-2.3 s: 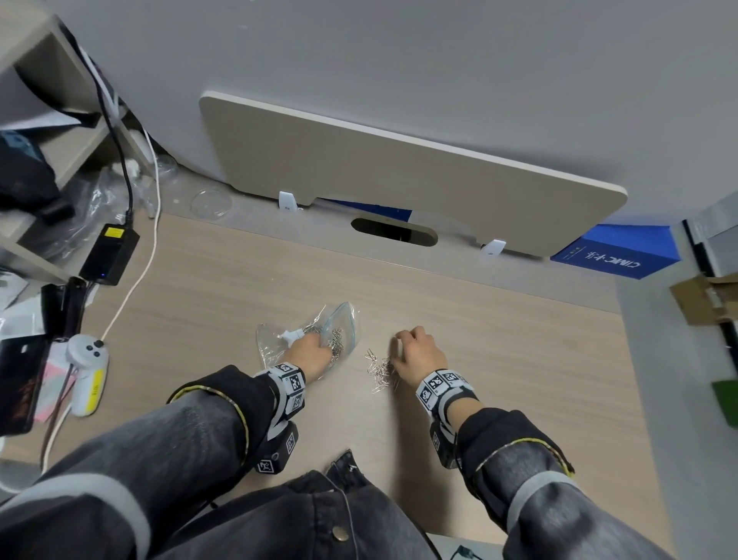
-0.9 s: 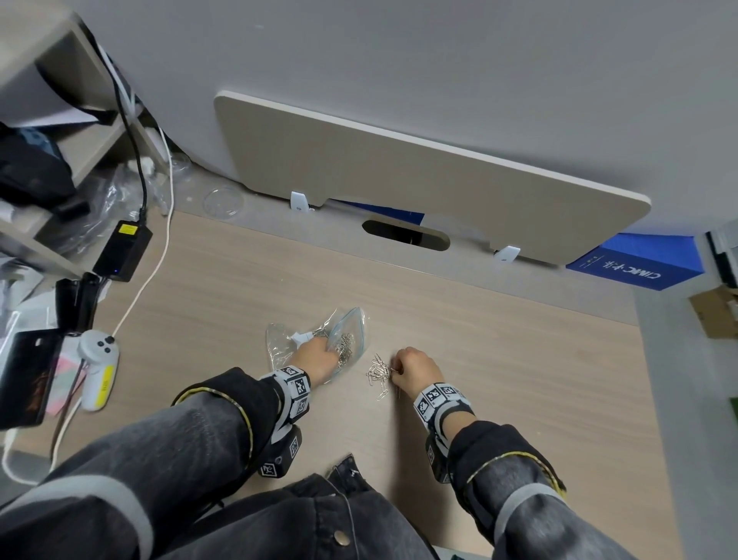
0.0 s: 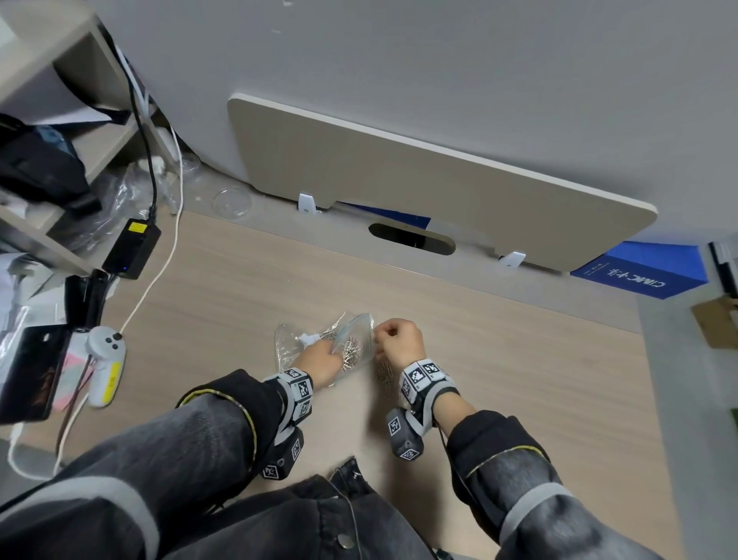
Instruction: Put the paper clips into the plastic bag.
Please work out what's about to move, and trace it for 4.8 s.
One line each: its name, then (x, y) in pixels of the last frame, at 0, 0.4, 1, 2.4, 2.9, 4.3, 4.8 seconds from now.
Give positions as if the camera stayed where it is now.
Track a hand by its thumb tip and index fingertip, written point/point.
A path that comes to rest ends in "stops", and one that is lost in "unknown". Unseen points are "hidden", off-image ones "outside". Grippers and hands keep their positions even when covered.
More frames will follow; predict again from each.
right hand: (381, 337)/(372, 339) (373, 383)/(390, 362) (393, 375)/(389, 371) (406, 384)/(397, 381) (400, 392)/(378, 398) (381, 368)/(378, 365) (394, 376)/(394, 373)

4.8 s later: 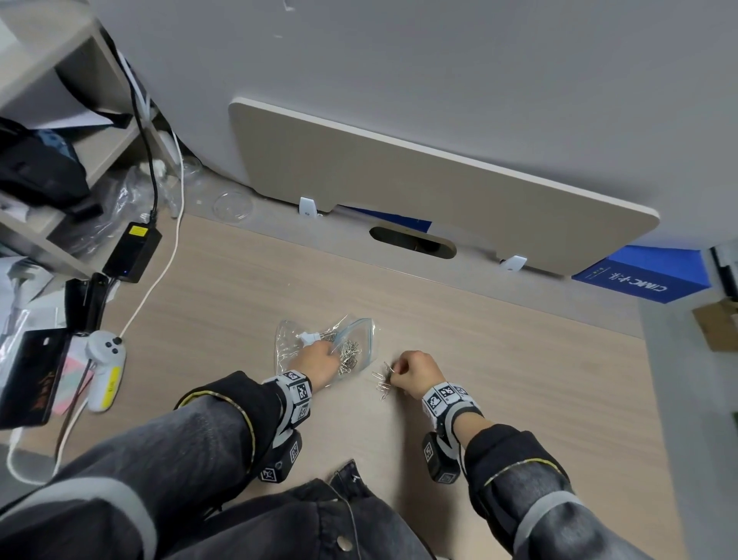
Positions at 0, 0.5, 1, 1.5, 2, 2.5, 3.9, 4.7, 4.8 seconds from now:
bunch of silver paper clips: (385, 376) (356, 349) (378, 382) (380, 379) (385, 376) (390, 373) (395, 400) (390, 380) (388, 379)
right hand: (395, 381)/(395, 377) (355, 348)/(358, 351) (386, 399)/(384, 375) (386, 388)/(386, 377) (390, 383)/(390, 379) (391, 372)/(398, 372) (394, 396)/(412, 388) (393, 391)/(397, 383) (397, 390)/(395, 384)

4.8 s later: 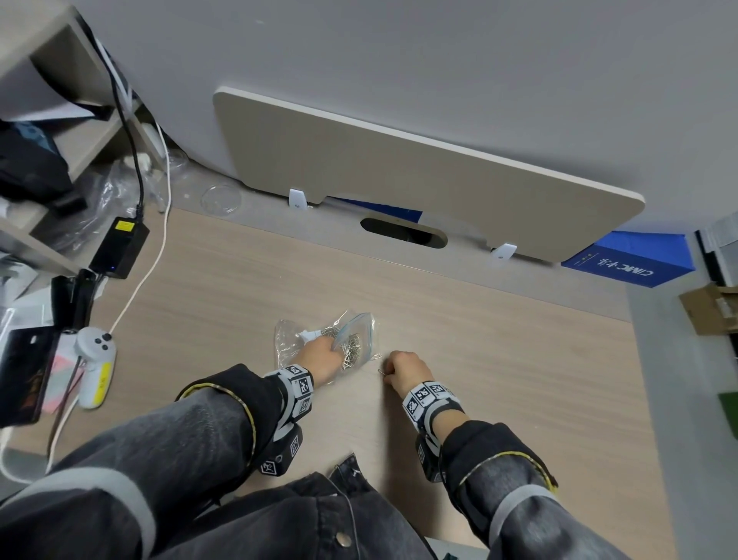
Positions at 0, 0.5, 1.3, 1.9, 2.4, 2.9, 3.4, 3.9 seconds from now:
bunch of silver paper clips: (382, 367) (382, 363) (394, 366) (359, 342) (348, 346) stops
right hand: (391, 379)/(389, 373) (392, 375)/(389, 371) (396, 377)/(398, 374) (366, 342)/(366, 339) (398, 386)/(390, 384) (378, 361)/(379, 345) (383, 359)/(380, 347) (383, 356)/(387, 352)

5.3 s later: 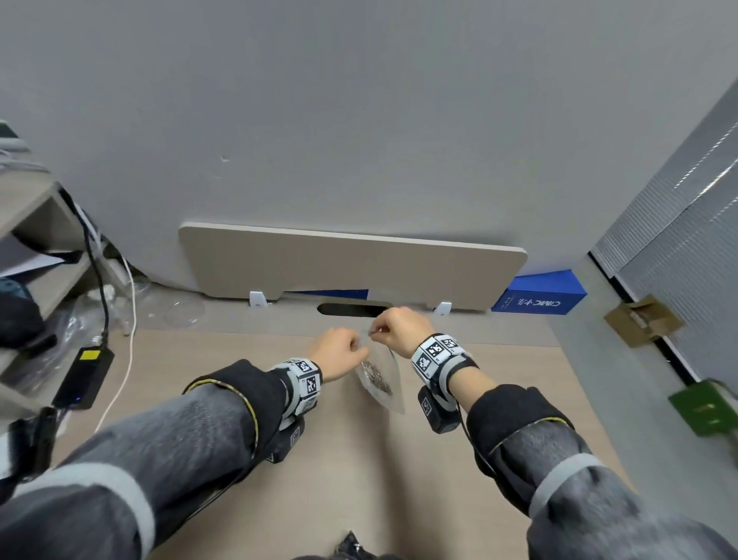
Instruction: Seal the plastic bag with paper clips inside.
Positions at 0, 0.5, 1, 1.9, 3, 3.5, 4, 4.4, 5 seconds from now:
clear plastic zip bag: (378, 372) (356, 366) (380, 367) (354, 367) (358, 374) (361, 370) (367, 370) (363, 374) (364, 376)
bunch of silver paper clips: (377, 379) (344, 386) (381, 378) (345, 380) (349, 387) (353, 390) (361, 390) stops
left hand: (367, 352)/(351, 357) (332, 328)/(329, 331) (375, 349)/(362, 338) (362, 343)/(353, 347) (367, 352)/(361, 354) (352, 351)/(341, 350) (342, 343)/(338, 346) (349, 345)/(349, 351) (351, 349)/(348, 354)
right hand: (373, 332)/(372, 337) (396, 366)/(392, 375) (399, 337)/(393, 347) (388, 345)/(383, 348) (383, 351)/(385, 354) (395, 349)/(398, 353) (411, 344)/(407, 346) (374, 353)/(379, 351) (374, 347)/(375, 351)

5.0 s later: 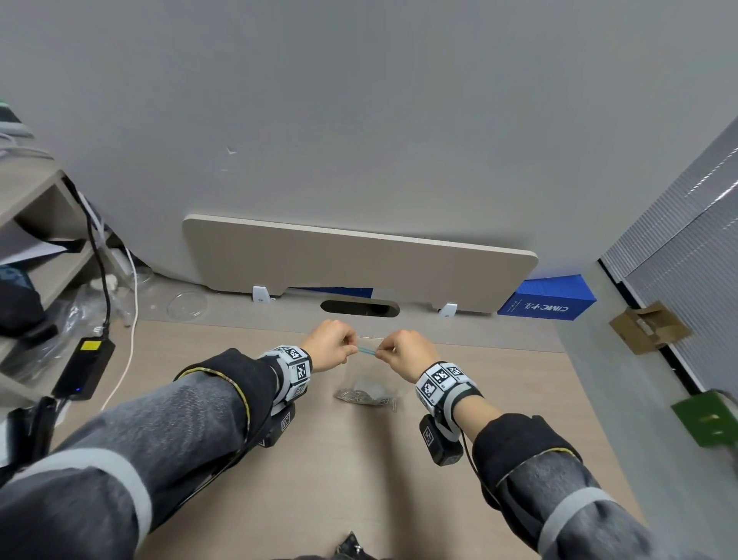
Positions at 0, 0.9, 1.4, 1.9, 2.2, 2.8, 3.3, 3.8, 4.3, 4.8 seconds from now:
bunch of silver paper clips: (364, 397) (364, 398) (362, 401) (364, 400) (363, 401) (354, 400) (351, 401) stops
right hand: (378, 348)/(379, 352) (364, 354)/(372, 355) (366, 352)/(369, 357) (370, 356)/(374, 357) (371, 355)/(375, 358) (376, 359)/(381, 360) (388, 363)/(395, 366) (402, 360)/(402, 365) (393, 362)/(394, 363) (395, 355)/(395, 360)

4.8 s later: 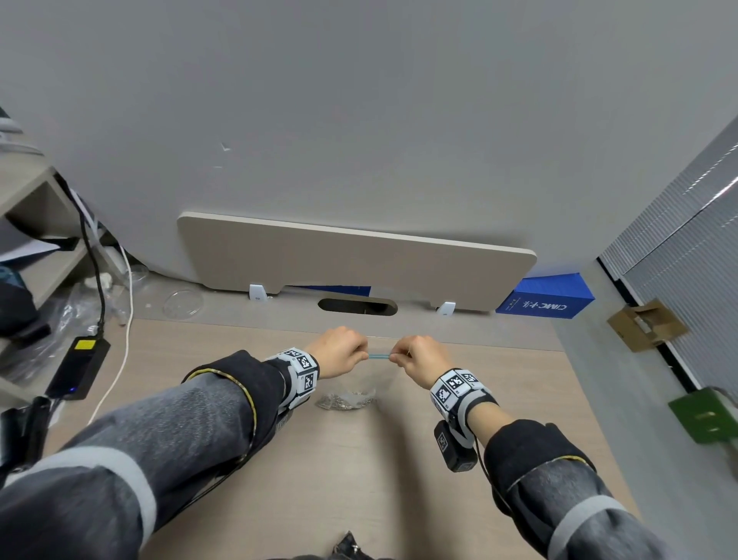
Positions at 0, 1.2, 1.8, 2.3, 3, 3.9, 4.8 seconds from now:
clear plastic zip bag: (359, 383) (358, 384) (359, 383) (359, 385) (359, 386) (359, 381) (364, 367)
bunch of silver paper clips: (345, 402) (345, 401) (348, 403) (347, 401) (347, 398) (353, 394) (360, 388)
left hand: (365, 353)/(359, 355) (364, 354)/(359, 357) (365, 349)/(360, 355) (371, 353)/(364, 356) (370, 353)/(367, 357) (369, 350)/(361, 351) (335, 329)/(329, 333)
right hand: (392, 354)/(392, 359) (381, 358)/(386, 358) (386, 352)/(385, 354) (393, 352)/(388, 355) (387, 357)/(388, 362) (376, 352)/(380, 356) (391, 347)/(398, 351)

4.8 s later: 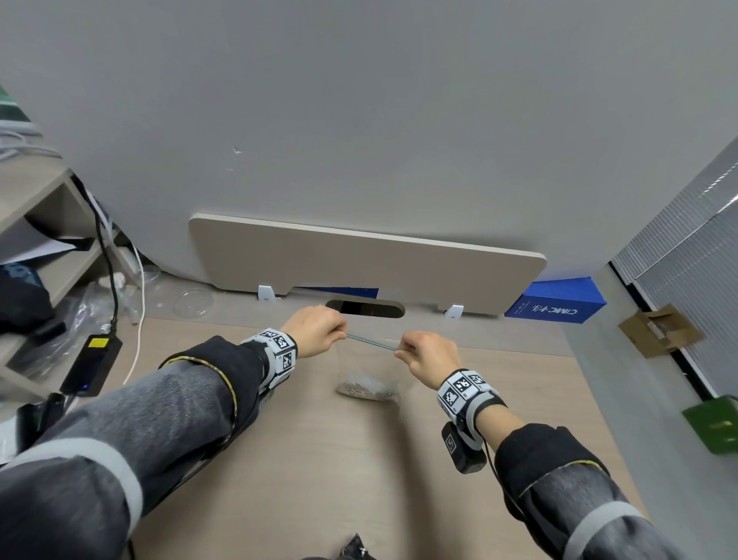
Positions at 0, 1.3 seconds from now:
clear plastic zip bag: (371, 369) (408, 364)
bunch of silver paper clips: (367, 390) (399, 384)
left hand: (343, 330)/(336, 335) (375, 328)/(367, 332)
right hand: (399, 349)/(406, 354) (449, 348)/(465, 356)

